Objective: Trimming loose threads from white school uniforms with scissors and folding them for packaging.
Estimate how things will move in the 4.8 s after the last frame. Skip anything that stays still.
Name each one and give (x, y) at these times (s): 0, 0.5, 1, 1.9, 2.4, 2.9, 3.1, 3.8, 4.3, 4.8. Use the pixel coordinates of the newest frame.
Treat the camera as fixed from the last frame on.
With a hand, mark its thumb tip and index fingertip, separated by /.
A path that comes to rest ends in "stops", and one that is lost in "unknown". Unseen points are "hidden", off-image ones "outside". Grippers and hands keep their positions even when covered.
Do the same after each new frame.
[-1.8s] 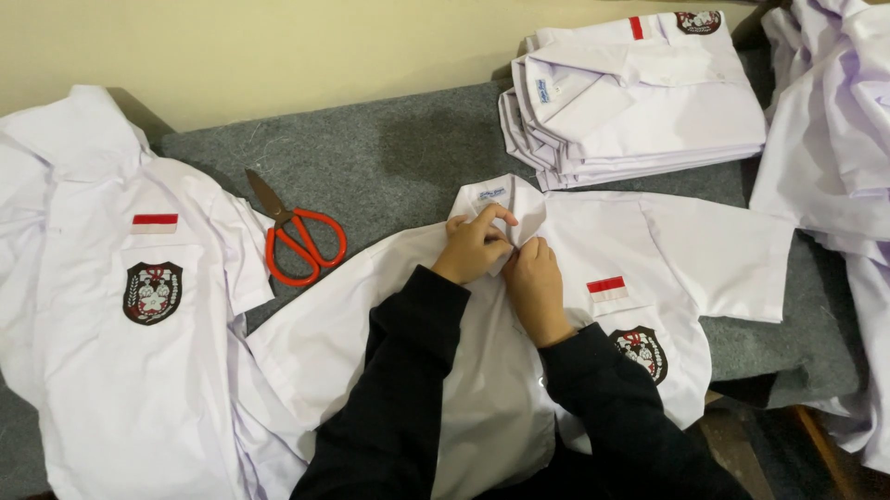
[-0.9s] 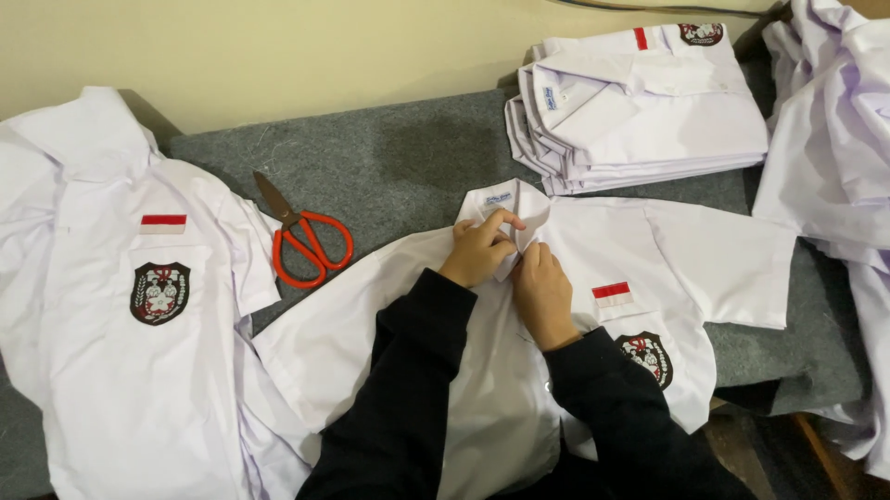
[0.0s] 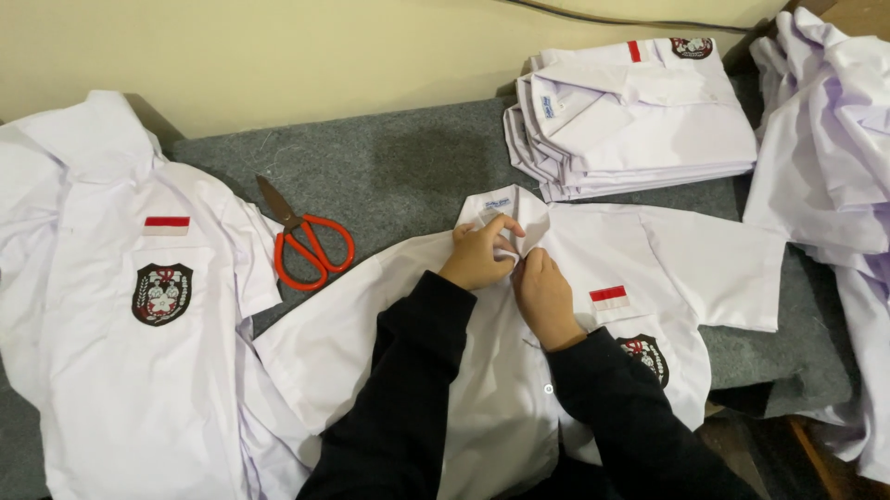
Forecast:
left hand: (509, 265)/(519, 237) (511, 264)/(519, 237) (514, 263)/(512, 234) (516, 265)/(514, 240) (521, 265)/(515, 249) (520, 265)/(526, 240) (520, 268)/(525, 242) (515, 247)/(517, 237) (519, 263)/(515, 265) (530, 278)/(513, 273)

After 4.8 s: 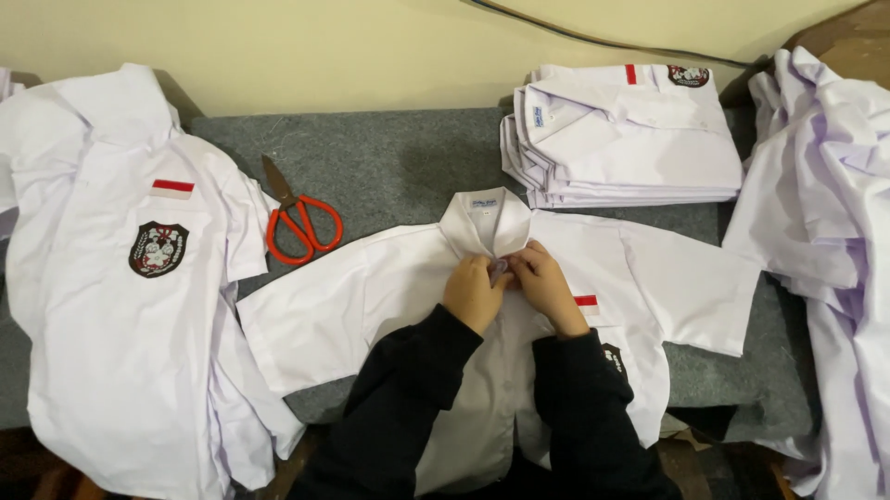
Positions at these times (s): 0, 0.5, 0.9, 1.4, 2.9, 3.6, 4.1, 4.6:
left hand: (507, 277)/(492, 270) (507, 268)/(497, 266) (502, 263)/(499, 263) stops

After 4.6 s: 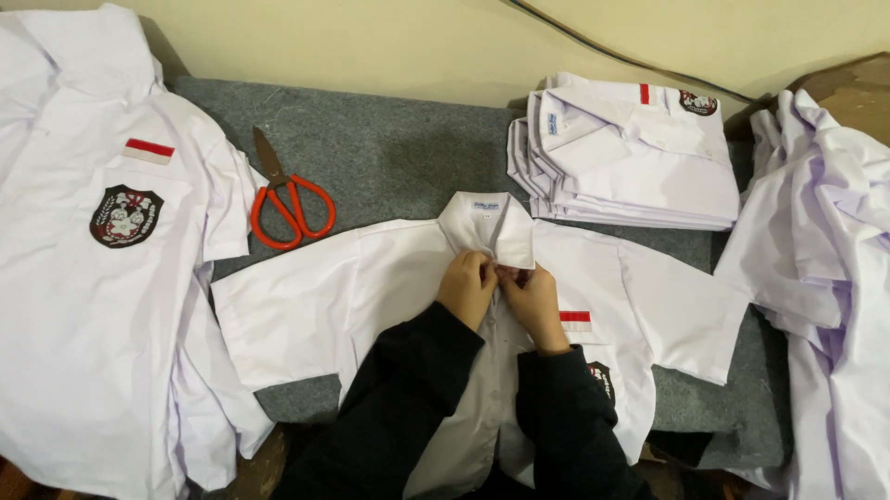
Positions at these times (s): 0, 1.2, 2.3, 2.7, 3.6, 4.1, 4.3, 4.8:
left hand: (490, 266)/(487, 264) (490, 268)/(488, 263) (482, 247)/(474, 253) (484, 259)/(475, 254) (478, 227)/(469, 221) (470, 215)/(461, 210) (465, 208)/(456, 195) (461, 199)/(450, 200)
right hand: (496, 272)/(507, 274) (498, 268)/(507, 269) (535, 269)/(548, 254) (508, 262)/(517, 269) (480, 253)/(497, 259) stops

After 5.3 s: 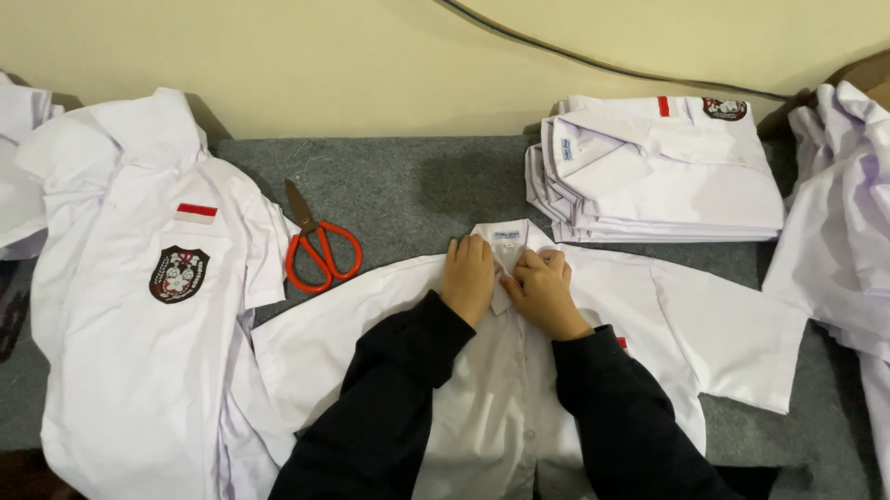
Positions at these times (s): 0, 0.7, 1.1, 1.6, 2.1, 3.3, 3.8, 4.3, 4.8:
left hand: (499, 264)/(485, 245) (516, 281)/(511, 268) (517, 286)/(507, 274) (515, 299)/(510, 289) (513, 299)/(511, 291) (531, 316)/(536, 294) (538, 325)/(534, 307) (550, 319)/(540, 299) (553, 318)/(541, 296)
right hand: (502, 278)/(521, 289) (528, 282)/(523, 278) (520, 284)/(527, 278) (528, 297)/(529, 289) (526, 295)/(529, 287) (510, 261)/(521, 234) (542, 216)/(532, 207) (534, 224)/(535, 214) (538, 217)/(540, 217)

